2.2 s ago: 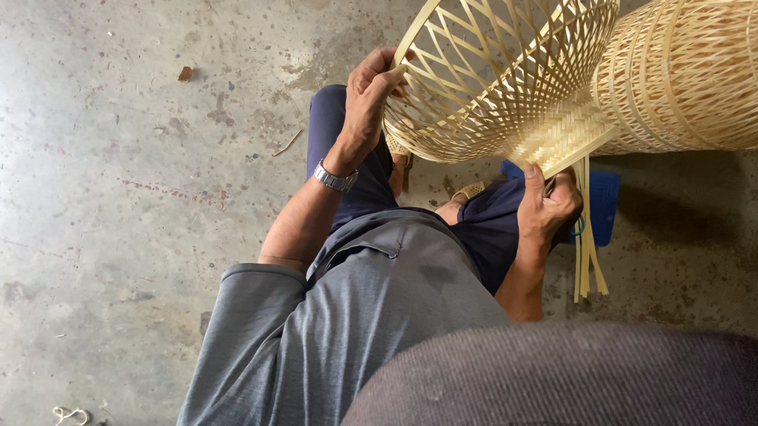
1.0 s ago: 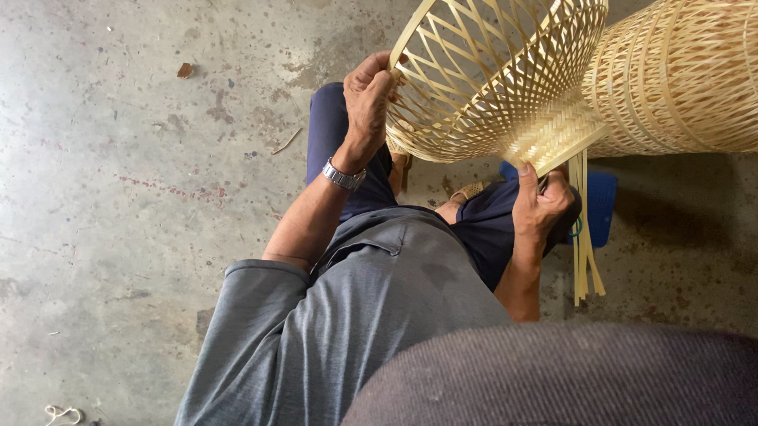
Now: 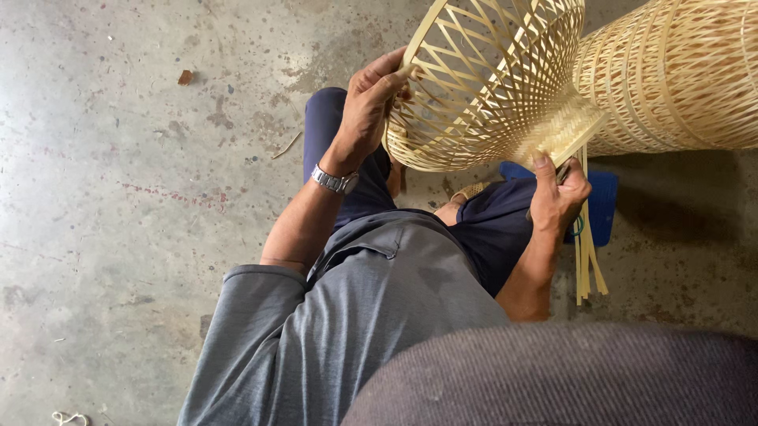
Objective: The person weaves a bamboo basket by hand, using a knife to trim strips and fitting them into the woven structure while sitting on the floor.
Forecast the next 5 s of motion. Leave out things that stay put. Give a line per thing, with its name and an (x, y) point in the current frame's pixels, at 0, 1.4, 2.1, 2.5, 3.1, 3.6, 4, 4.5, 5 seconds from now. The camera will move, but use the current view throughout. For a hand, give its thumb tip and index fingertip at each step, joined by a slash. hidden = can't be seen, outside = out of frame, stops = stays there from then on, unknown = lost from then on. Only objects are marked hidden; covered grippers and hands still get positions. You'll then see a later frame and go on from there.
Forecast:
flared woven bamboo basket: (495, 83) (480, 59) (486, 56) (483, 56) (478, 54) (475, 46) (470, 48) (472, 49) (476, 47)
wooden-handled knife: (560, 176) (557, 150) (566, 151) (556, 155) (557, 149) (562, 110) stops
left hand: (404, 73)/(416, 48) (364, 67)/(377, 51) (370, 73)/(383, 44) (366, 66)/(377, 44) (363, 40)/(375, 19) (385, 46)/(367, 13) (379, 49)/(349, 13) (423, 91)/(410, 64) (422, 93)/(419, 62)
right hand: (541, 153)/(544, 164) (538, 123)/(543, 149) (549, 123)/(554, 151) (537, 130)/(545, 155) (537, 125)/(546, 143) (534, 87)/(547, 101) (525, 89)/(543, 98) (524, 90)/(547, 90) (525, 89)/(550, 90)

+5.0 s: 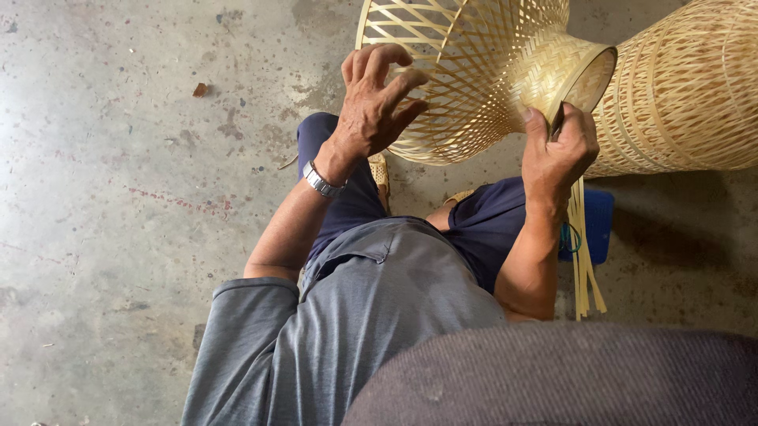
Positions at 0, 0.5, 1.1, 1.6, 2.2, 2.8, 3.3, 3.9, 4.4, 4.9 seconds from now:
flared woven bamboo basket: (480, 66) (484, 67) (485, 67) (487, 63) (487, 69) (500, 69) (500, 69) (493, 60) stops
wooden-handled knife: (555, 128) (556, 123) (570, 119) (580, 122) (576, 127) (573, 128) (571, 135) (555, 161) (563, 154) (564, 154)
left hand: (426, 108)/(424, 78) (429, 108)/(424, 78) (350, 63)/(363, 43) (365, 72)/(362, 34) (367, 71)/(362, 34) (422, 95)/(354, 27) (360, 60)/(361, 38) (364, 73)/(377, 54) (369, 68)/(373, 37) (370, 78)/(375, 46)
right hand: (525, 108)/(549, 110) (527, 107)/(551, 107) (540, 101)/(561, 104) (547, 101)/(565, 120) (546, 107)/(564, 119) (547, 108)/(575, 108) (544, 117)/(568, 124) (559, 114)/(563, 144) (549, 121)/(551, 142) (545, 129)/(546, 149)

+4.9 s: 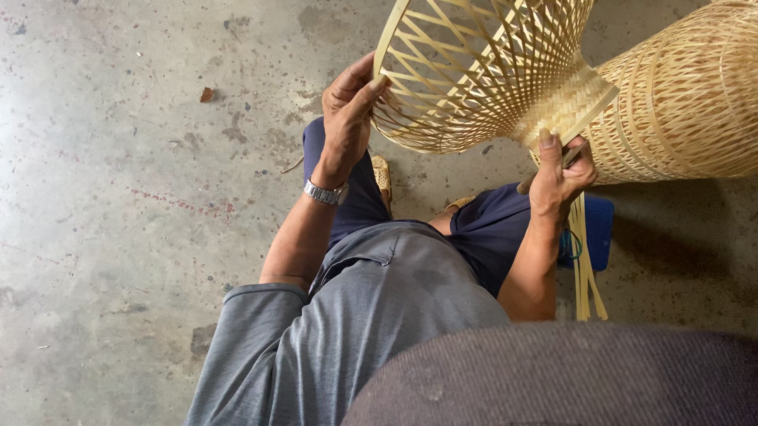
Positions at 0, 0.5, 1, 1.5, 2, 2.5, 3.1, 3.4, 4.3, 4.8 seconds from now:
flared woven bamboo basket: (491, 66) (485, 71) (486, 67) (485, 71) (481, 71) (479, 70) (474, 73) (468, 74) (480, 75) (478, 75)
wooden-handled knife: (566, 159) (549, 173) (533, 175) (546, 172) (543, 170) (536, 172) (548, 164) (543, 163) (553, 166) (551, 168)
left hand: (376, 83)/(381, 51) (374, 81)/(383, 54) (372, 101)/(384, 76) (379, 86)/(380, 49) (375, 90)/(373, 58) (375, 90)/(373, 68) (372, 64)/(382, 55) (372, 66)/(378, 62) (368, 59)/(385, 50) (390, 58)/(387, 40)
right hand: (547, 134)/(548, 154) (531, 146)/(539, 163) (543, 141)/(541, 164) (538, 143)/(534, 152) (535, 143)/(537, 163) (538, 139)/(535, 158) (527, 142)/(533, 161) (522, 141)/(529, 161) (532, 142)/(540, 160) (531, 146)/(536, 158)

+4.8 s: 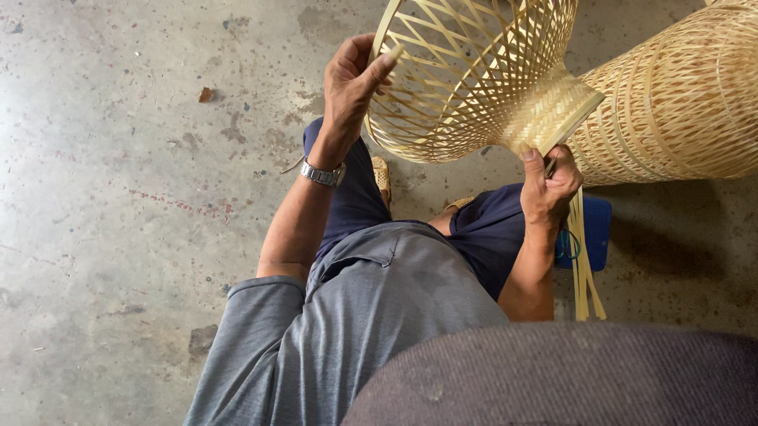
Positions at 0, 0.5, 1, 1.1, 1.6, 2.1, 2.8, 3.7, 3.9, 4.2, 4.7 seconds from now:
flared woven bamboo basket: (476, 76) (474, 78) (484, 75) (484, 75) (493, 70) (497, 63) (487, 44) (497, 48) (491, 46) (478, 47) (473, 48)
wooden-handled knife: (550, 168) (550, 171) (556, 175) (557, 175) (566, 170) (579, 191) (472, 189) (469, 114) (467, 113) (507, 138) (466, 114)
left hand: (389, 59)/(386, 41) (391, 59)/(386, 47) (385, 57)/(380, 42) (384, 57)/(380, 41) (375, 47)/(384, 42) (367, 49)/(372, 19) (366, 59)/(364, 28) (380, 75)/(377, 43) (378, 76)/(376, 45) (367, 71)/(365, 42) (360, 68)/(358, 41)
right hand: (529, 146)/(534, 158) (528, 150)/(533, 165) (531, 152)/(540, 162) (533, 151)/(541, 164) (542, 146)/(550, 159) (609, 165)/(608, 144) (485, 157)/(460, 157) (451, 115)/(483, 74) (456, 110)/(479, 75) (509, 100)/(530, 70) (447, 120)/(483, 76)

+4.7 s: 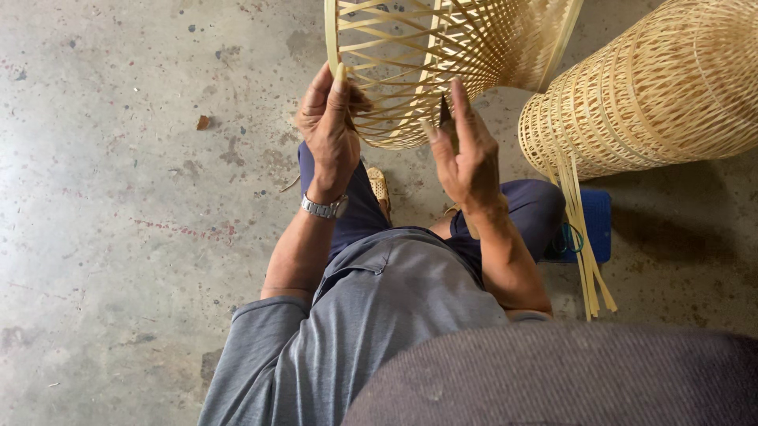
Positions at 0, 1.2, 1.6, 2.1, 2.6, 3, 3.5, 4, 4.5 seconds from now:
flared woven bamboo basket: (448, 57) (444, 63) (459, 61) (460, 63) (454, 66) (451, 74) (456, 78) (467, 70) (474, 67)
wooden-handled knife: (447, 121) (537, 147) (540, 150) (537, 156) (527, 161) (529, 164) (534, 166) (536, 168) (543, 164)
left hand: (342, 85)/(338, 59) (337, 91)/(339, 65) (333, 78)/(344, 56) (343, 80)/(354, 52) (338, 80)/(350, 58) (344, 80)/(359, 62) (365, 82)/(367, 64) (355, 89)/(363, 63) (349, 94)/(364, 73)
right hand: (429, 127)/(458, 83) (525, 99)/(534, 119) (527, 111)/(540, 135) (523, 127)/(530, 135) (512, 132)/(518, 144) (516, 130)/(520, 142) (521, 137)/(526, 152) (526, 138)/(530, 154) (525, 143)/(535, 166)

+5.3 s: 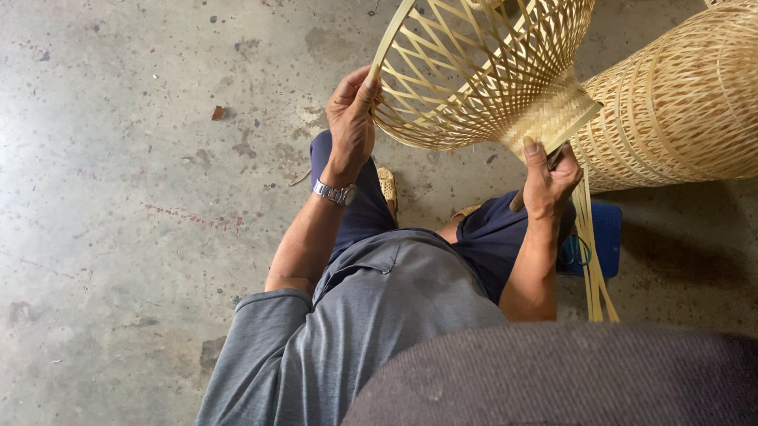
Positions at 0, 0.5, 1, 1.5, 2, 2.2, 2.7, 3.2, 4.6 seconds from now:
flared woven bamboo basket: (486, 69) (494, 69) (501, 70) (501, 71) (495, 71) (492, 71) (491, 70) (496, 67) (497, 74)
wooden-handled knife: (545, 169) (557, 163) (556, 167) (555, 165) (553, 160) (552, 155) (546, 156) (567, 160) (575, 168)
left hand: (370, 84)/(376, 69) (410, 88)/(391, 57) (435, 96)/(421, 63) (433, 107)/(419, 80) (439, 104)/(424, 77) (437, 99)/(420, 79) (430, 94)/(415, 82) (386, 72)/(379, 53) (376, 51)/(388, 34)
right hand: (530, 140)/(534, 153) (535, 137)/(544, 165) (533, 142)/(541, 154) (533, 139)/(541, 152) (529, 134)/(543, 157) (528, 131)/(542, 156) (524, 130)/(539, 150) (544, 132)/(546, 148) (549, 143)/(555, 155)

